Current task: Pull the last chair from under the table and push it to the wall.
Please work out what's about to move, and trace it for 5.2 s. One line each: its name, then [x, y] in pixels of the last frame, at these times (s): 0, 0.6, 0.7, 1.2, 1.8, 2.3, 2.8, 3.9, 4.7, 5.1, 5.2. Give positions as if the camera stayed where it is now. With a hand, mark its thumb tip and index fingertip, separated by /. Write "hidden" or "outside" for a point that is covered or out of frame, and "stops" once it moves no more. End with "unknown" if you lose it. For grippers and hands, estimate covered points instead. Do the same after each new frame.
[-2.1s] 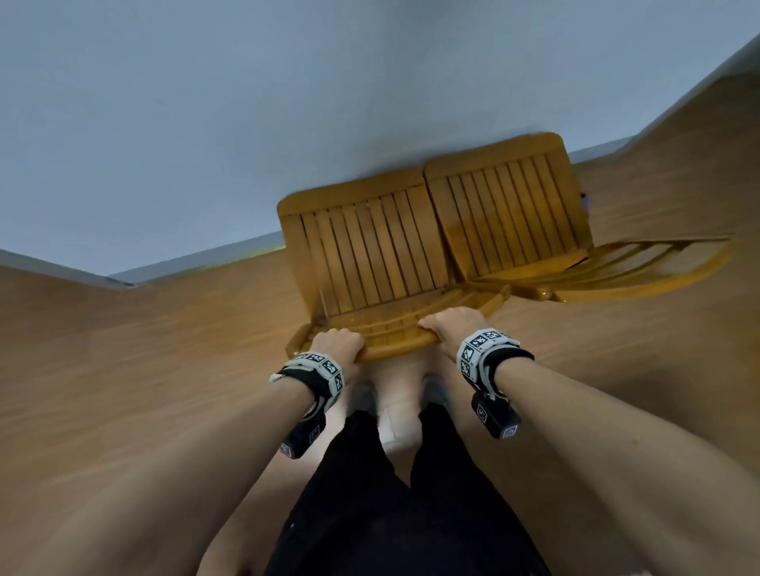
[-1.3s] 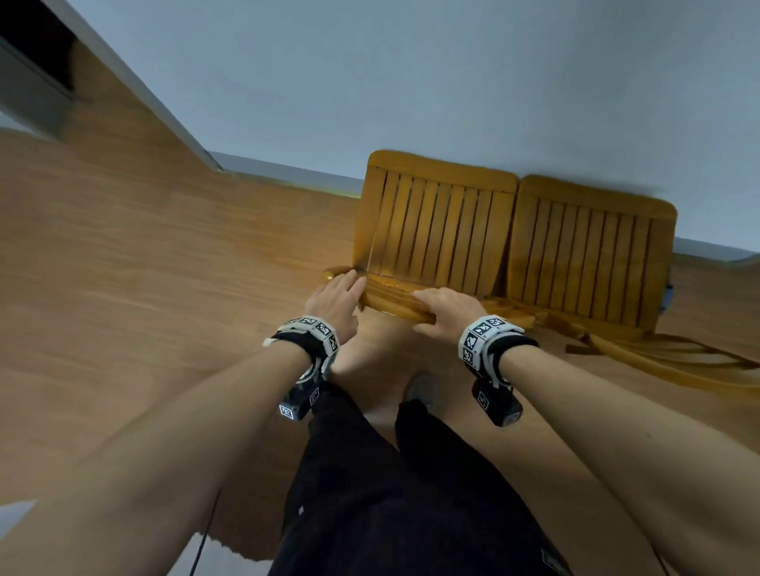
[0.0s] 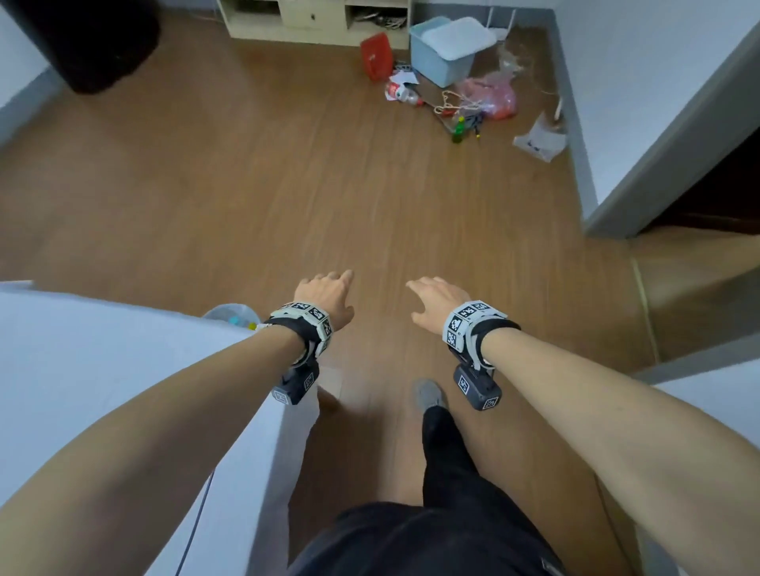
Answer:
left hand: [351, 307]/[348, 275] [226, 151]/[205, 133] [200, 136]/[177, 120] [90, 102]/[69, 96] outside outside outside outside outside outside outside
right hand: [415, 312]/[410, 283] [286, 124]/[282, 119] [255, 104]/[249, 98] [147, 67]/[136, 60] [1, 80]/outside outside outside outside outside outside outside

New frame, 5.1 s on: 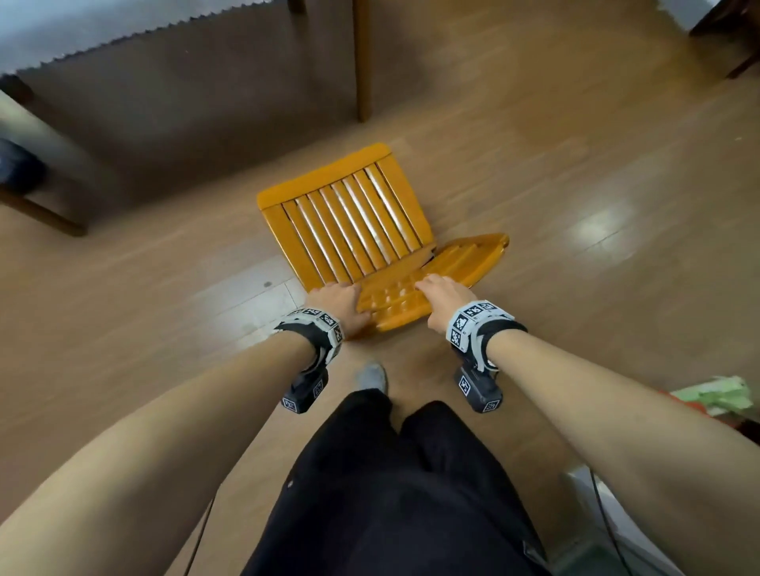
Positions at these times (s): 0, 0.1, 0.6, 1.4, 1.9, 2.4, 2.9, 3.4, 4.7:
wooden slatted chair: [362, 241] [363, 244] [364, 248] [347, 209] [330, 179] [323, 176] [263, 216] [160, 279] outside
left hand: [373, 309]/[357, 292] [387, 314]/[364, 305] [398, 332]/[381, 313] [345, 231]/[342, 233] [298, 120]/[290, 115] [302, 116]/[298, 113] [281, 185]/[280, 186] [138, 276]/[139, 269] outside
right hand: [435, 316]/[417, 279] [439, 321]/[422, 283] [464, 300]/[441, 279] [434, 191]/[427, 190] [383, 76]/[372, 85] [381, 64]/[381, 72] [309, 98]/[302, 114] [153, 174]/[145, 200] outside

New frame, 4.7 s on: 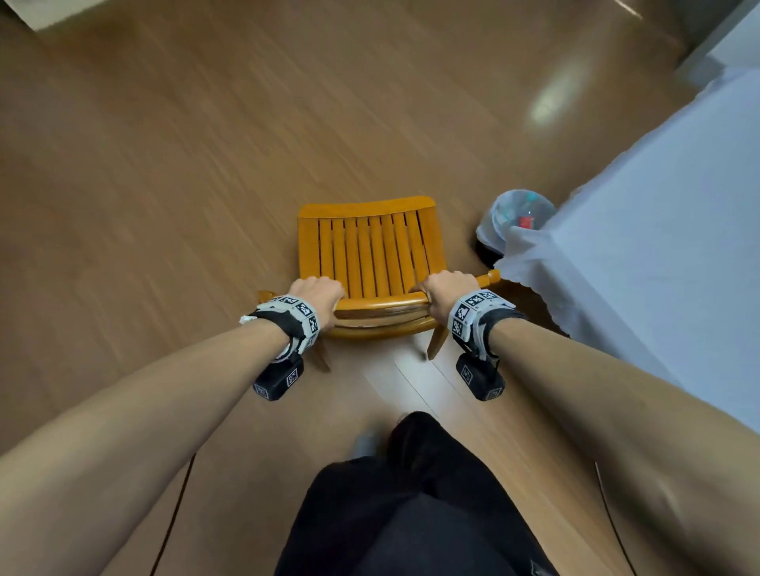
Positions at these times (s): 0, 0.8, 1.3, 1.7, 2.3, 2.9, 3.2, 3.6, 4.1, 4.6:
wooden slatted chair: [372, 271] [425, 52] outside outside outside outside outside outside outside outside
left hand: [329, 314]/[344, 296] [379, 50]/[395, 47] outside outside outside outside outside outside outside outside
right hand: [430, 303]/[413, 295] [452, 79]/[452, 79] [508, 29]/[502, 34] outside/[565, 3] outside outside outside outside outside outside

